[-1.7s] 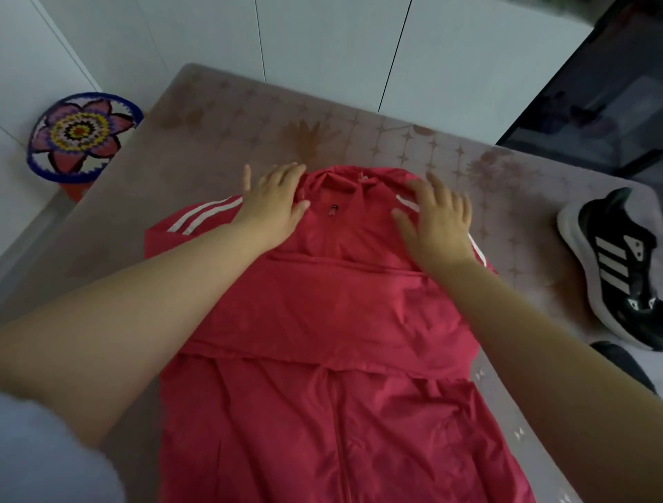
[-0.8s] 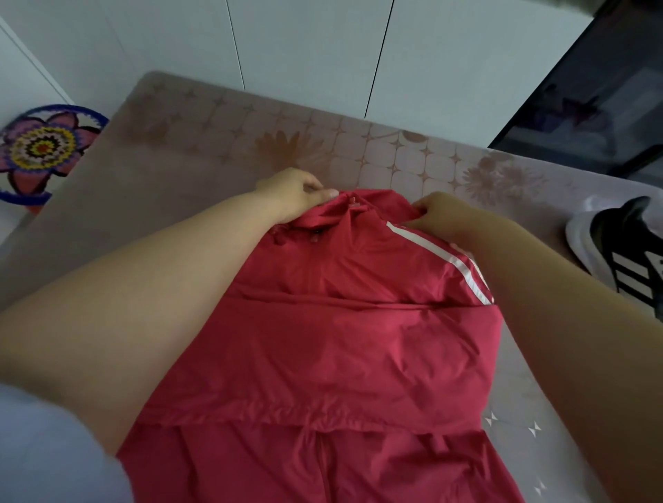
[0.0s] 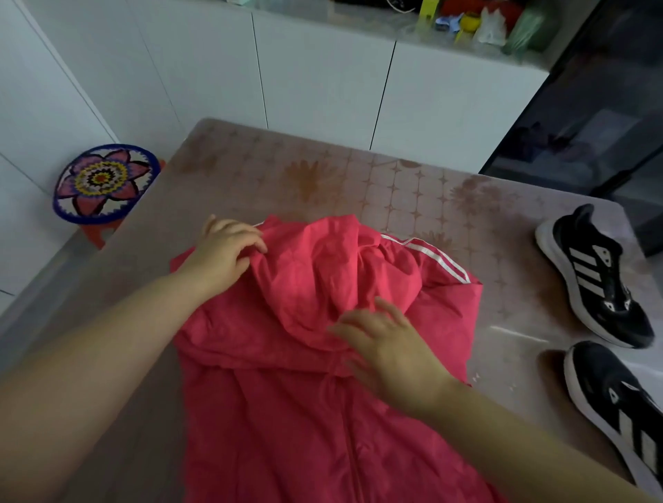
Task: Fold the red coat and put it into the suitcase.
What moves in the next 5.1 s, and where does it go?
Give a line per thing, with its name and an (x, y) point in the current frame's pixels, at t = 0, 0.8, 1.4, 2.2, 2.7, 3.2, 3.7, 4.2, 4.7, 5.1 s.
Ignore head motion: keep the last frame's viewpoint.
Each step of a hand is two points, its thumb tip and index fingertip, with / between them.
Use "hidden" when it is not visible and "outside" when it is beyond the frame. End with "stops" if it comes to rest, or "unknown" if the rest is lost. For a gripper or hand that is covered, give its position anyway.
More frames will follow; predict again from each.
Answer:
red coat: (331, 368) (332, 386) (334, 420) (362, 476) outside outside (338, 354) (327, 314) (326, 305) (325, 303)
left hand: (240, 262)/(264, 253) (296, 335)/(302, 296) (301, 405)/(305, 354) outside outside outside (163, 254)/(164, 263) (226, 229)/(209, 218) (298, 285)/(290, 249) (229, 285)/(202, 240)
right hand: (352, 362)/(328, 323) (352, 361)/(359, 318) (389, 418)/(398, 359) outside outside outside (476, 251)/(478, 272) (436, 242)/(454, 250) (365, 288)/(370, 252) (299, 352)/(316, 307)

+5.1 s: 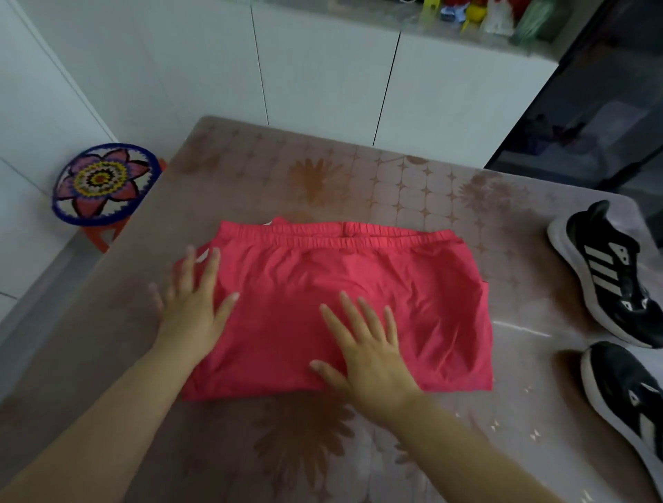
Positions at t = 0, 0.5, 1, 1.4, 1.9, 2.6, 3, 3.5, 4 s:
red coat: (337, 306) (341, 315) (332, 354) (357, 456) (395, 413) (414, 386) (410, 386) (416, 383) (406, 383)
left hand: (237, 289)/(209, 243) (212, 325)/(170, 282) (145, 392)/(184, 313) outside (394, 337)/(389, 327) (406, 293)/(419, 284) (421, 357)/(422, 308) (420, 437)/(419, 361) outside/(435, 440)
right hand: (312, 357)/(328, 310) (202, 395)/(218, 319) (254, 446)/(217, 384) outside (541, 425)/(515, 439) (453, 363)/(458, 320) (428, 384)/(441, 330) (401, 502)/(421, 404) outside/(447, 450)

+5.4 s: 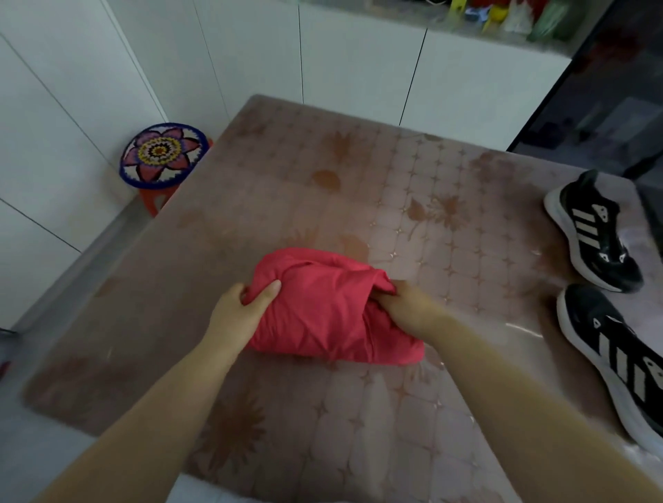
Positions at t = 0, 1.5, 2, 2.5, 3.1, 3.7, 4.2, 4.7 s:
red coat: (329, 308) (334, 389) outside outside outside outside outside outside
left hand: (280, 282)/(264, 293) (317, 335)/(299, 308) (505, 458)/(436, 368) outside outside outside outside outside
right hand: (369, 288)/(366, 289) (330, 364)/(346, 330) outside/(520, 493) outside outside outside outside outside

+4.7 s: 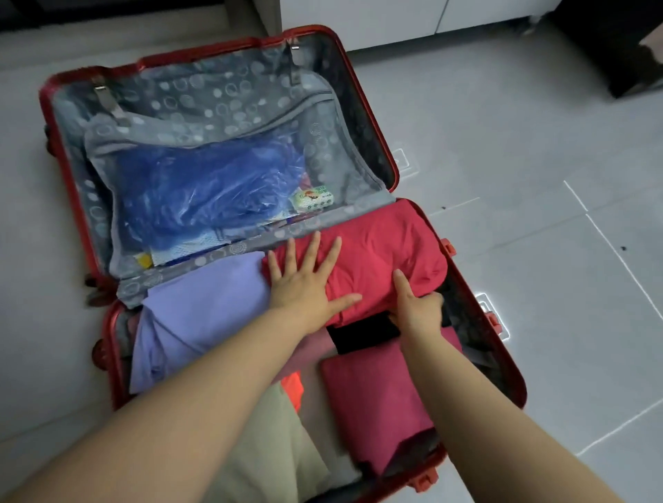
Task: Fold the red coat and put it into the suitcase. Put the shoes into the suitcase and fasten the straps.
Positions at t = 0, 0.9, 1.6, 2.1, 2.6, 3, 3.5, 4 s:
left hand: (360, 291)/(336, 233) (349, 313)/(333, 246) unknown
right hand: (393, 269)/(405, 291) (353, 271)/(376, 228) unknown

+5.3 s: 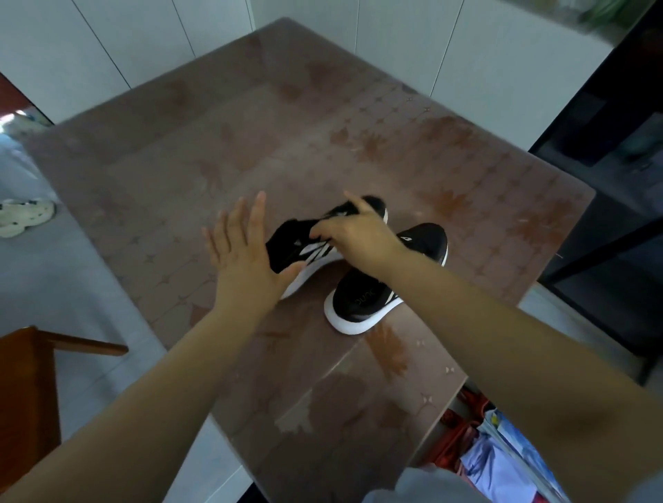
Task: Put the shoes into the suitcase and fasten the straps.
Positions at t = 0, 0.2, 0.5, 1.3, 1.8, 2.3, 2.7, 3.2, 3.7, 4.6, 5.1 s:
black sneaker with white stripes: (316, 244) (313, 260) (323, 265) (330, 267) (349, 290) outside outside outside outside outside outside
black sneaker with white stripes: (388, 280) (388, 280) (387, 277) (389, 282) (408, 316) outside outside outside outside outside outside
left hand: (300, 259)/(257, 193) (306, 286)/(283, 227) (307, 284)/(291, 249) (323, 307)/(300, 254) (335, 331)/(325, 279) outside outside outside outside outside outside
right hand: (337, 234)/(314, 232) (332, 267)/(312, 265) (335, 301)/(351, 281) (335, 308)/(403, 276) (381, 340)/(433, 322) outside outside outside outside outside outside

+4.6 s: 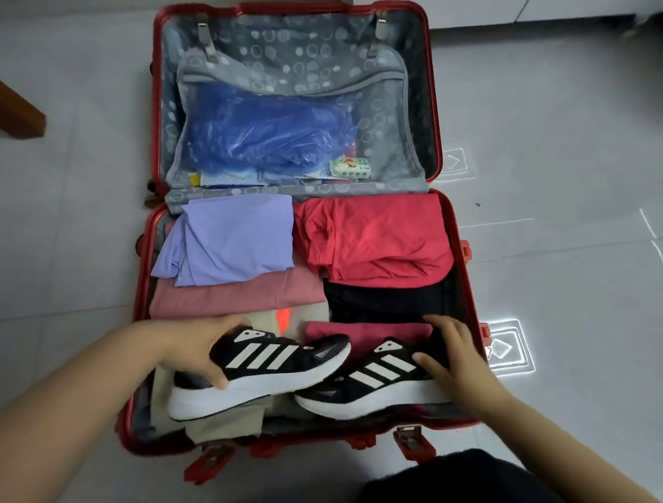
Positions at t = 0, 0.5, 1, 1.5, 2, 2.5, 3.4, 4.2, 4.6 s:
black sneaker with white stripes: (261, 368) (266, 374) (257, 389) (275, 387) stops
black sneaker with white stripes: (378, 378) (372, 389) (372, 390) (399, 391) stops
gray suitcase strap: hidden hidden hidden (454, 334) (454, 334) (452, 339) (470, 360) (505, 330) (501, 313)
left hand: (225, 390)/(260, 336) (253, 403)/(278, 346) (252, 417)/(277, 358) (341, 353)/(338, 312) (424, 375)/(423, 326) (417, 381)/(423, 333) (459, 357)/(455, 341) (462, 322)/(474, 287) (468, 319)/(476, 310)
right hand: (413, 355)/(418, 316) (387, 372)/(395, 326) (370, 375)/(361, 337) (470, 341)/(469, 336) (457, 354)/(452, 340) (469, 364)/(464, 343) (472, 364)/(478, 380) (503, 356)/(505, 353) (513, 344)/(506, 348)

